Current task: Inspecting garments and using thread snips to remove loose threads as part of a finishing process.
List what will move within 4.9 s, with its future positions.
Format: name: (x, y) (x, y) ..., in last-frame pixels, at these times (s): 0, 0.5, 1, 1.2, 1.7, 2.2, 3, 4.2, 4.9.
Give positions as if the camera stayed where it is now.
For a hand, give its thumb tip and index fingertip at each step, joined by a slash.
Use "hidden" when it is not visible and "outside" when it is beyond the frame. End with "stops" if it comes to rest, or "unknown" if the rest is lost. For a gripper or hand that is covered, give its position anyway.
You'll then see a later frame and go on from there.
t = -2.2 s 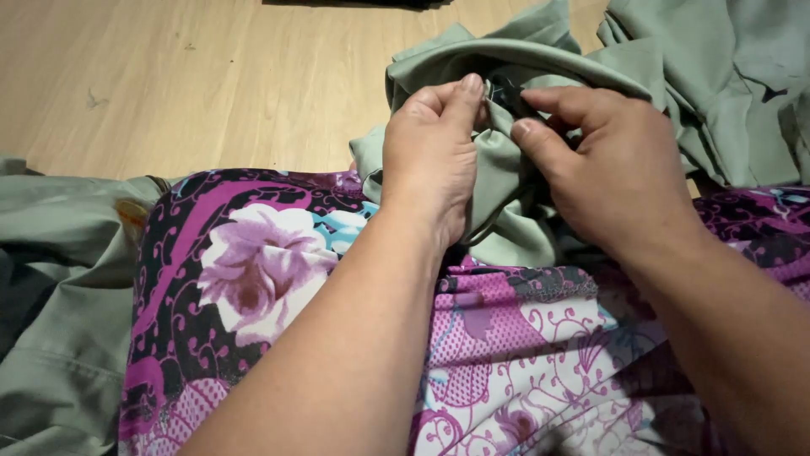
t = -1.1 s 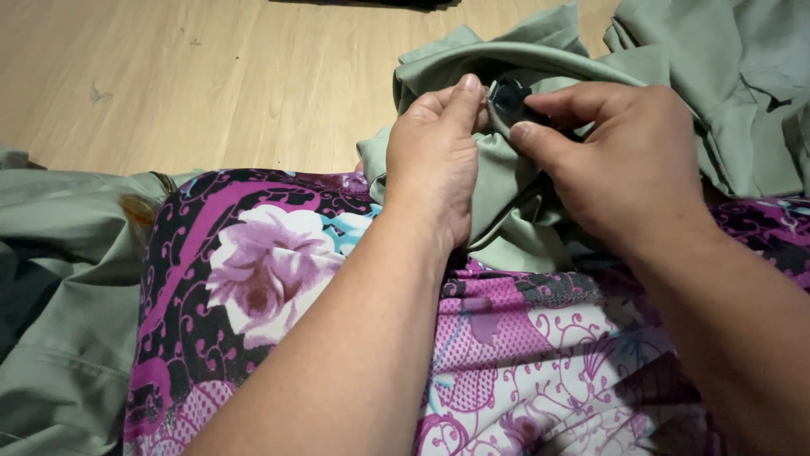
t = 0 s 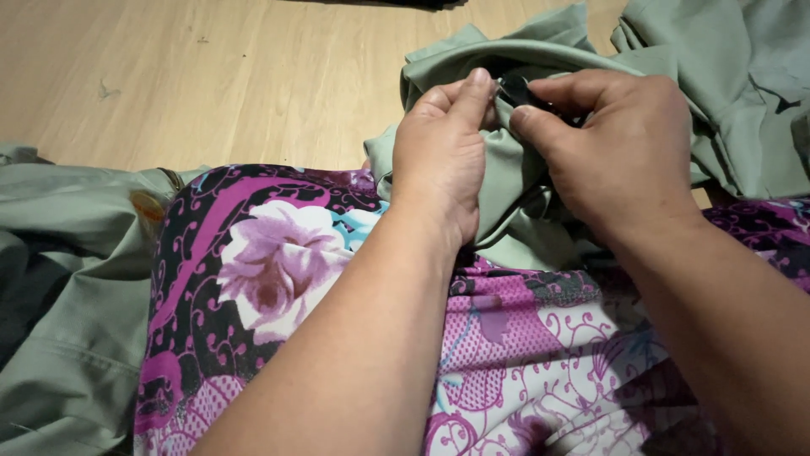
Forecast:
sage green garment: (506, 149) (505, 153) (506, 148) (507, 148) (508, 147) (561, 145) (588, 138) (619, 121) (573, 140)
black thread snips: (532, 101) (525, 110) (526, 103) (525, 100) (526, 91) (688, 131) (724, 171) (714, 178) (801, 159)
left hand: (482, 72)/(487, 86) (478, 71)/(482, 84) (484, 71)/(487, 83) (485, 73)/(488, 86) (481, 71)/(486, 89) (541, 129)/(511, 132) (507, 108)/(473, 110) (557, 206)/(532, 199) (486, 244)/(503, 235)
right hand: (518, 109)/(533, 90) (508, 121)/(521, 98) (510, 110)/(526, 89) (511, 107)/(526, 87) (521, 101)/(530, 80) (619, 145)/(626, 136) (668, 174)/(658, 152) (662, 171)/(648, 145) (707, 151)/(750, 151)

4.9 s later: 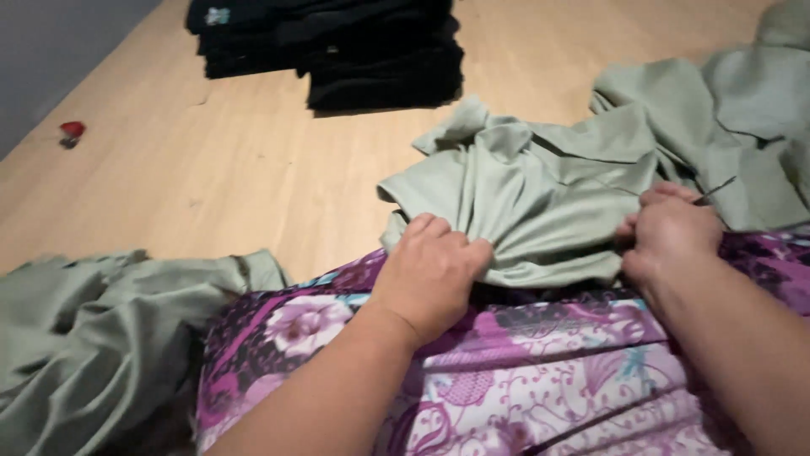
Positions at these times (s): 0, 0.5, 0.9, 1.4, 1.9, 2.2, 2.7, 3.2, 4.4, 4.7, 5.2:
sage green garment: (519, 196) (514, 207) (563, 217) (566, 196) (552, 194) (542, 197) (554, 195) (568, 202) (546, 188) (569, 193) (542, 180)
black thread snips: (706, 196) (657, 209) (656, 234) (630, 302) (647, 194) (632, 190) (636, 193) (729, 183) (674, 216) (699, 202) (728, 199)
left hand: (454, 276)/(466, 268) (403, 294)/(397, 287) (576, 193)/(529, 177) (549, 211)/(534, 223) (534, 166)/(543, 169) (501, 156)/(530, 160) (521, 125)/(538, 143) (610, 143)/(560, 144) (521, 158)/(493, 143) (564, 159)/(551, 104) (603, 183)/(588, 210)
right hand: (640, 195)/(664, 194) (606, 228)/(627, 213) (604, 253)/(607, 231) (592, 292)/(585, 300) (589, 192)/(601, 198) (585, 174)/(578, 189) (567, 198)/(585, 211) (662, 155)/(684, 189) (635, 201)/(635, 215) (649, 189)/(650, 202) (668, 188)/(664, 169)

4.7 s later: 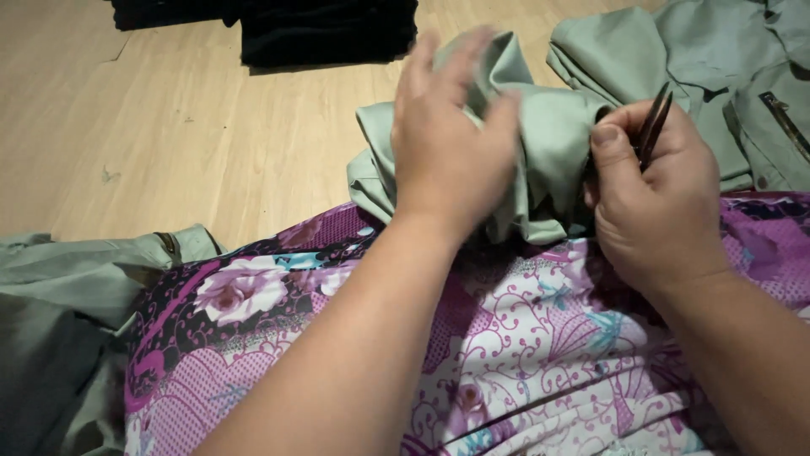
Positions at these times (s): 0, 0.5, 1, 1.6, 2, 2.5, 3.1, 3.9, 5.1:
sage green garment: (519, 137) (491, 125) (484, 124) (483, 131) (483, 132) (481, 141) (488, 140) (490, 134) (453, 133)
black thread snips: (651, 133) (679, 126) (621, 150) (633, 144) (633, 149) (666, 138) (636, 143) (672, 132) (607, 127)
left hand: (510, 95)/(492, 32) (554, 123)/(540, 155) (552, 118)/(559, 136) (585, 175)/(568, 150) (542, 159)/(543, 161) (502, 148)/(491, 149) (482, 137)/(474, 142) (481, 136)/(474, 170) (307, 164)/(321, 151)
right hand: (600, 124)/(602, 139) (620, 121)/(615, 100) (560, 163)/(564, 147) (600, 147)/(594, 159) (584, 171)/(579, 147) (610, 150)/(612, 149) (590, 148)/(589, 157) (596, 136)/(607, 132) (546, 127)/(550, 115)

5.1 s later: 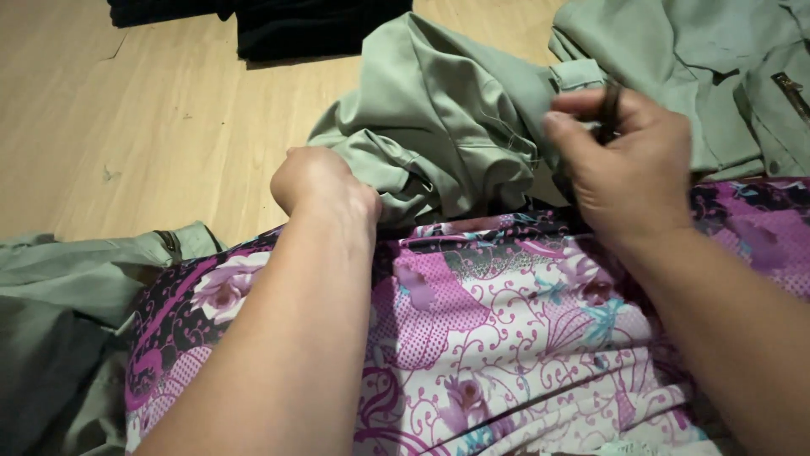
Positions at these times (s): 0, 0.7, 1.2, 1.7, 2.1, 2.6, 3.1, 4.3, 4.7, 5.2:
sage green garment: (449, 127) (438, 132) (449, 116) (485, 117) (475, 115) (479, 122) (472, 117) (489, 155) (489, 152) (474, 160)
black thread snips: (607, 117) (599, 92) (623, 93) (614, 145) (576, 150) (633, 134) (591, 143) hidden (762, 100) (604, 103)
left hand: (301, 162)/(316, 148) (287, 171)/(310, 175) (467, 142)/(455, 157) (484, 114)/(470, 141) (492, 122)/(488, 154) (508, 181)/(493, 136) (507, 173)/(484, 124) (492, 241)/(499, 224) (466, 216)/(459, 180) (479, 246)/(485, 224)
right hand: (544, 119)/(549, 106) (538, 99)/(537, 97) (565, 99)/(567, 103) (564, 157)/(563, 155) (539, 169)/(540, 162) (565, 163)/(597, 149) (535, 163)/(545, 153) (738, 98)/(757, 80) (698, 114)/(704, 96) (556, 129)/(569, 114)

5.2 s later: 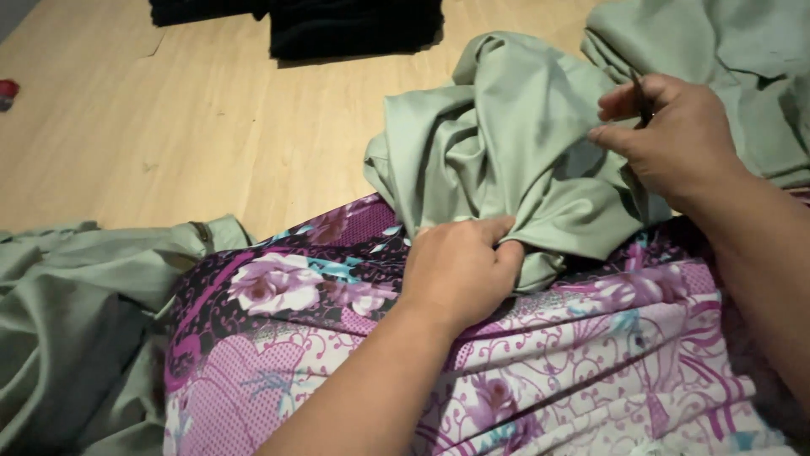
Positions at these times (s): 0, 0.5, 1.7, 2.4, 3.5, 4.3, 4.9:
sage green garment: (506, 158) (514, 162) (556, 148) (499, 165) (484, 188) (490, 190) (491, 182)
black thread snips: (642, 104) (738, 110) (509, 214) (654, 151) (589, 183) (595, 160) (605, 113)
left hand: (508, 244)/(514, 223) (508, 246)/(512, 223) (555, 106)/(544, 100) (379, 170)/(343, 145) (400, 245)/(402, 225) (468, 226)/(415, 138) (494, 194)/(463, 140)
right hand: (590, 129)/(604, 114) (713, 113)/(703, 109) (511, 236)/(535, 230) (631, 154)/(632, 129) (580, 213)/(557, 145) (589, 177)/(553, 176) (514, 190)/(540, 160)

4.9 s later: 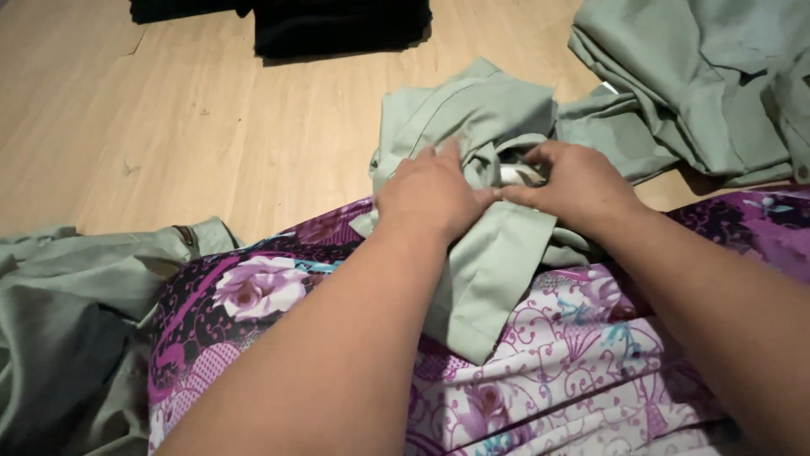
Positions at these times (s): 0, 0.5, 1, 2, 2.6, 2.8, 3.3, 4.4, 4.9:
sage green garment: (481, 184) (473, 163) (452, 164) (471, 176) (480, 181) (473, 171) (467, 142) (472, 153) (444, 155)
black thread snips: (593, 114) (599, 83) (694, 102) (537, 157) (551, 195) (517, 179) (559, 45) (584, 21) (563, 102)
left hand: (484, 197)/(452, 142) (361, 117)/(363, 106) (245, 192)/(193, 175) (460, 218)/(440, 190) (466, 193)/(429, 188) (434, 218)/(445, 216) (388, 96)/(394, 102) (454, 113)/(453, 151) (381, 118)/(397, 132)
right hand: (504, 192)/(529, 161) (569, 99)/(587, 86) (644, 127)/(661, 113) (517, 175)/(518, 169) (530, 214)/(545, 216) (521, 211)/(532, 195) (560, 66)/(547, 61) (534, 43)/(536, 41) (501, 134)/(517, 130)

